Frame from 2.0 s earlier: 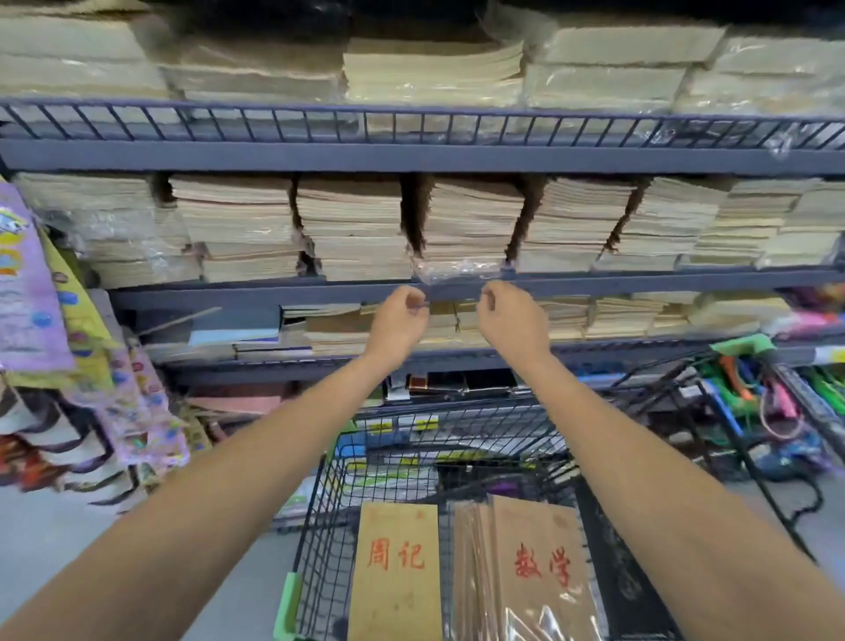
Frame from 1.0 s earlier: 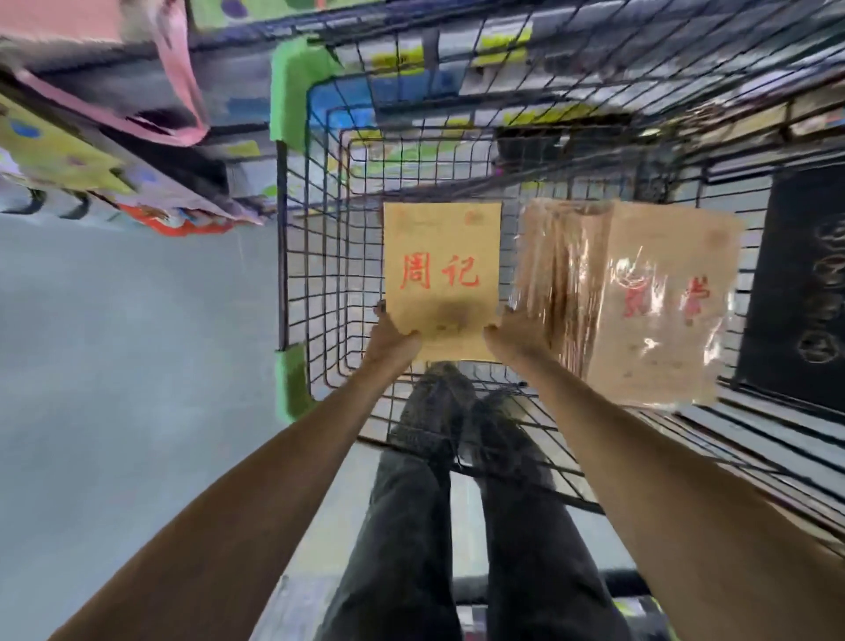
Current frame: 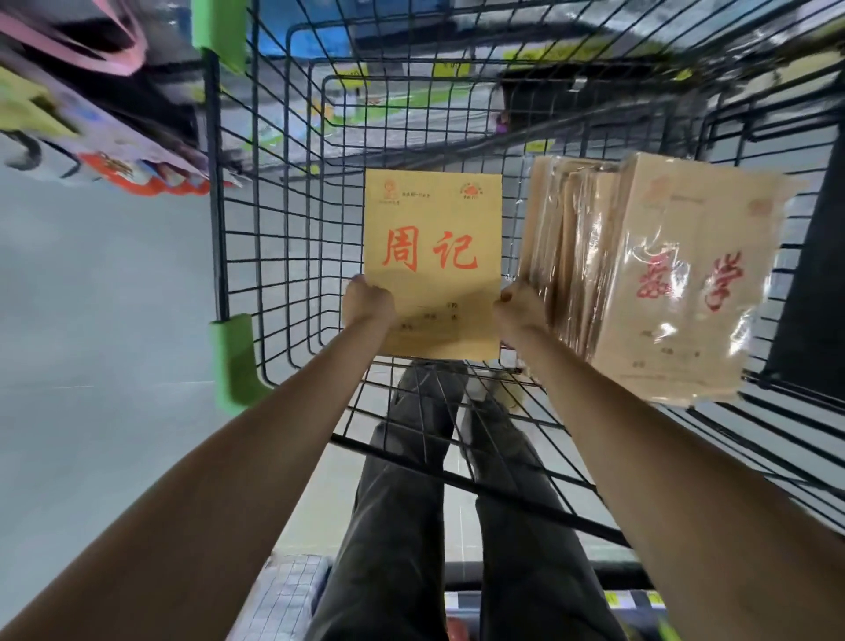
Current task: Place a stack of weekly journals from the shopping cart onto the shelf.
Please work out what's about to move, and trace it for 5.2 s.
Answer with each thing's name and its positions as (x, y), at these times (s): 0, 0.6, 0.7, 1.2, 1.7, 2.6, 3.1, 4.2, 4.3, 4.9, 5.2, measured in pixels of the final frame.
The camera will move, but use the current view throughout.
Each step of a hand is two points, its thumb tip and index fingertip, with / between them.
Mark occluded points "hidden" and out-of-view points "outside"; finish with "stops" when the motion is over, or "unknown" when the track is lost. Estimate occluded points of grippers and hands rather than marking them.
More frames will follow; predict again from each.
yellow weekly journal stack: (432, 263) (512, 270) (544, 267) hidden hidden hidden hidden hidden hidden hidden hidden
left hand: (367, 296)/(370, 283) (406, 322)/(415, 282) (413, 325)/(427, 276) unknown
right hand: (509, 304)/(500, 298) (592, 339)/(579, 318) (631, 344)/(613, 315) unknown

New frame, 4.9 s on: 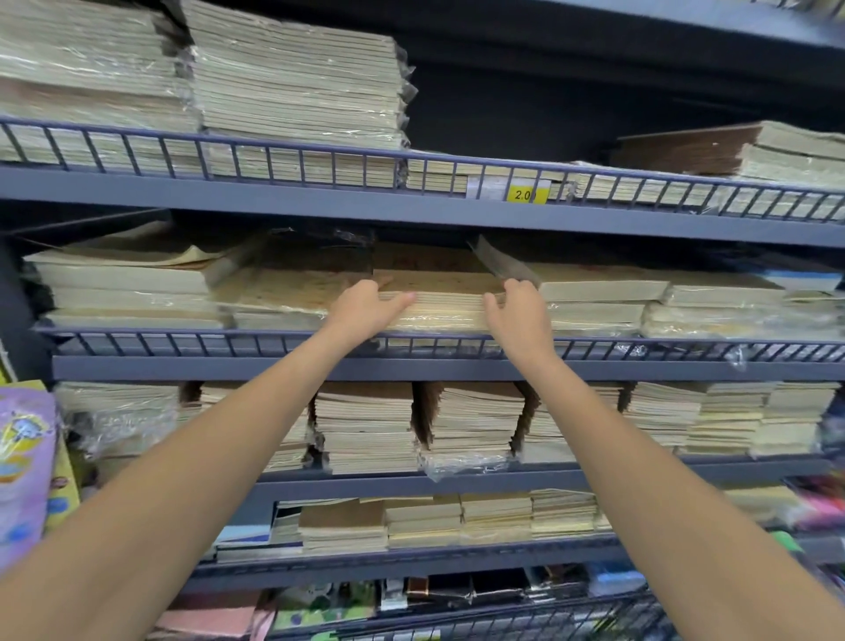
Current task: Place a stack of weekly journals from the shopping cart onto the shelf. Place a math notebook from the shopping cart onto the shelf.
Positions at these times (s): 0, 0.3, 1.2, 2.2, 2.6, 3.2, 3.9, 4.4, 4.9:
left hand: (415, 290)/(385, 284) (413, 289)/(388, 285) (529, 480)/(502, 463) outside outside outside outside outside (687, 472)/(654, 506)
right hand: (494, 287)/(504, 282) (503, 289)/(501, 296) (629, 485)/(611, 490) outside outside outside outside outside outside

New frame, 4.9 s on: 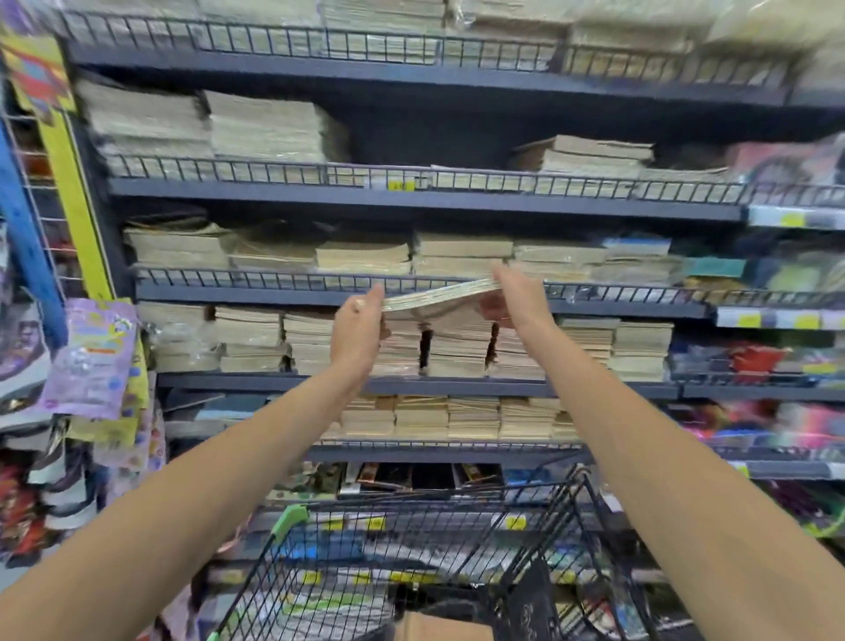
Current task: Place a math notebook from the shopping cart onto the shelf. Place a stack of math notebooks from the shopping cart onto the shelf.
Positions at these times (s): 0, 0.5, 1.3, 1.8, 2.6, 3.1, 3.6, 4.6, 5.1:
wrapped brown math notebook pack: (440, 299) (435, 182) (379, 138) (364, 153) (376, 156) stops
wrapped brown math notebook pack: (446, 629) (446, 629) (446, 629) (446, 629) (446, 629) (446, 629) outside outside outside
left hand: (378, 281)/(385, 308) (370, 162)/(375, 176) (327, 127)/(330, 123) (328, 144)/(319, 137) (411, 271)/(405, 266) (432, 475)/(431, 474) outside outside outside
right hand: (491, 260)/(483, 286) (521, 153)/(502, 172) (440, 129)/(435, 129) (411, 144)/(416, 150) (444, 270)/(439, 277) (481, 474)/(477, 477) outside outside outside

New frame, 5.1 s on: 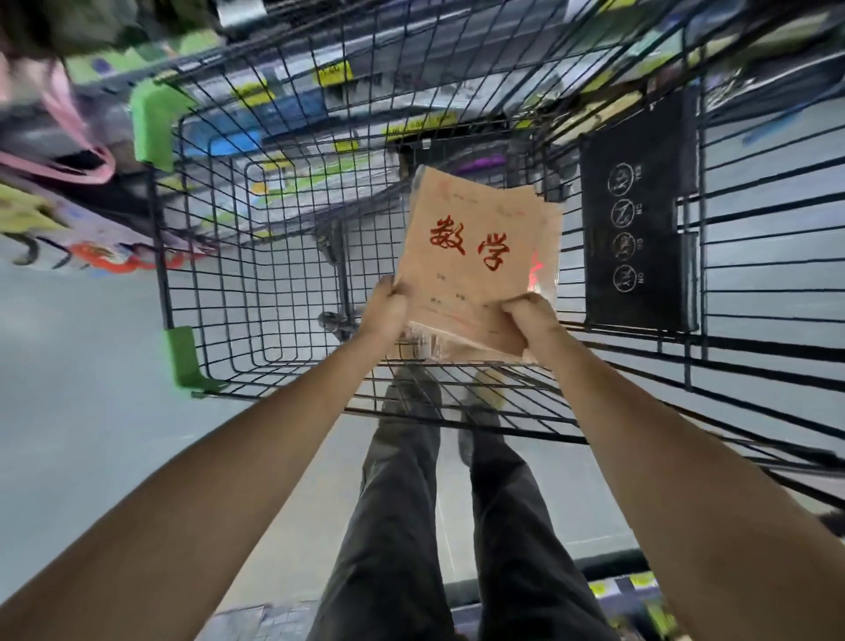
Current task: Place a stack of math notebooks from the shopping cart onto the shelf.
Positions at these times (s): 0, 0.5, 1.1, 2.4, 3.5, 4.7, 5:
wrapped brown math notebook pack: (469, 259) (581, 278) hidden hidden hidden hidden hidden
left hand: (404, 280)/(407, 280) (443, 203)/(460, 220) unknown
right hand: (499, 304)/(506, 296) (609, 226)/(597, 216) unknown

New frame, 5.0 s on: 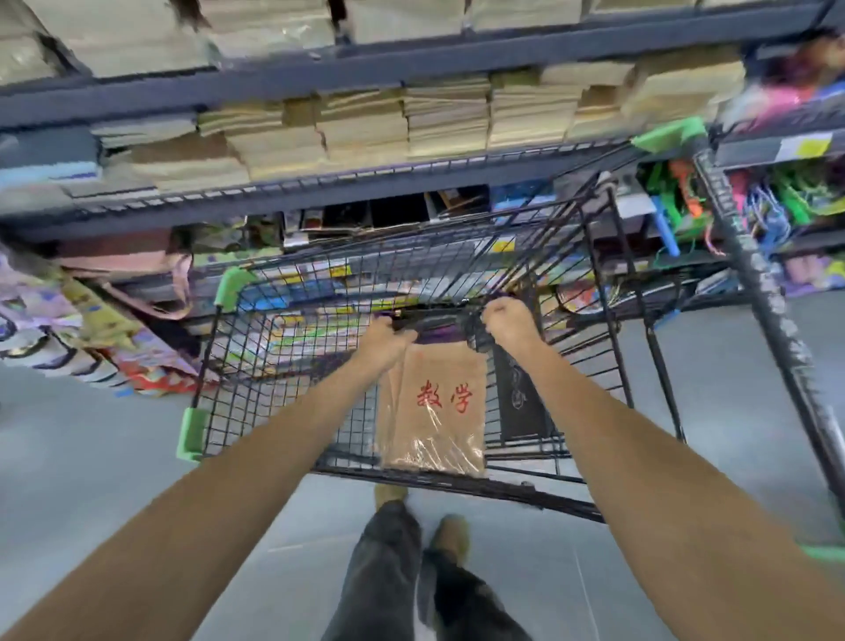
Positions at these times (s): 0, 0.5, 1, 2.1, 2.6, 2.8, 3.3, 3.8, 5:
wrapped brown math notebook pack: (441, 407) (438, 396) (439, 400) (427, 376) (447, 262) (461, 166) outside hidden hidden
left hand: (411, 338)/(404, 334) (402, 413)/(386, 407) (404, 428)/(403, 429) (378, 381)/(389, 371) (366, 237)/(378, 237) (336, 118)/(354, 131) unknown
right hand: (488, 323)/(481, 332) (462, 422)/(471, 418) (464, 429)/(476, 433) (477, 394)/(467, 378) (523, 244)/(519, 247) (550, 145)/(542, 143) unknown

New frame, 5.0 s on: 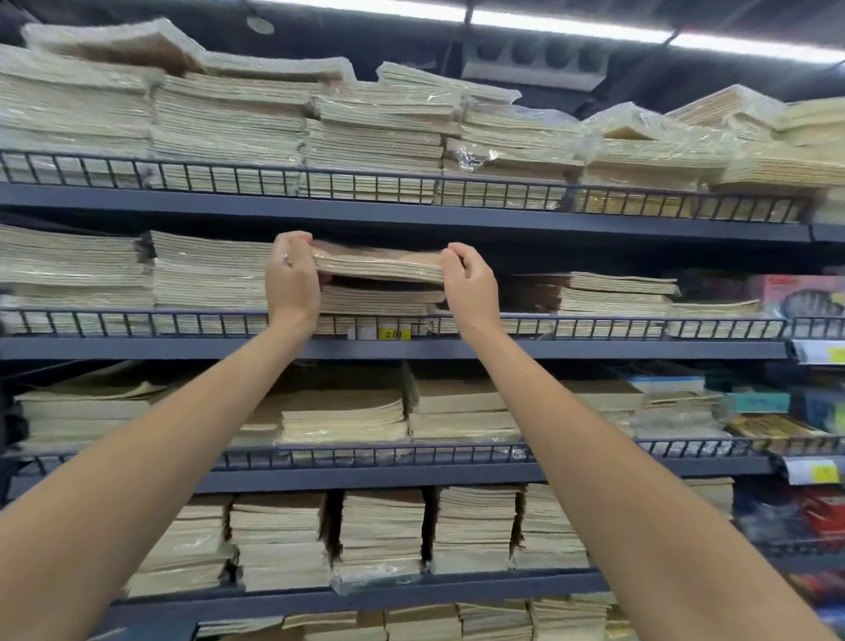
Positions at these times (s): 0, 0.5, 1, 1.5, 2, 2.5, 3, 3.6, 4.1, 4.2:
wrapped brown math notebook pack: (379, 264) (363, 284) (367, 284) (370, 280) (370, 286) (369, 285) (367, 287) (366, 282) hidden hidden
left hand: (298, 236)/(314, 236) (312, 277)/(297, 262) (329, 291)/(303, 261) (328, 286)/(306, 258) (322, 291)/(305, 264) (312, 279)/(302, 263) (306, 283)/(299, 266) (351, 364)/(343, 332) (433, 563)/(432, 549) outside/(452, 638)
right hand: (446, 251)/(445, 245) (414, 280)/(428, 273) (401, 301)/(426, 274) (403, 297)/(426, 275) (405, 297)/(424, 279) (410, 281)/(429, 278) (412, 289)/(427, 286) (424, 343)/(425, 330) (508, 565)/(496, 561) outside

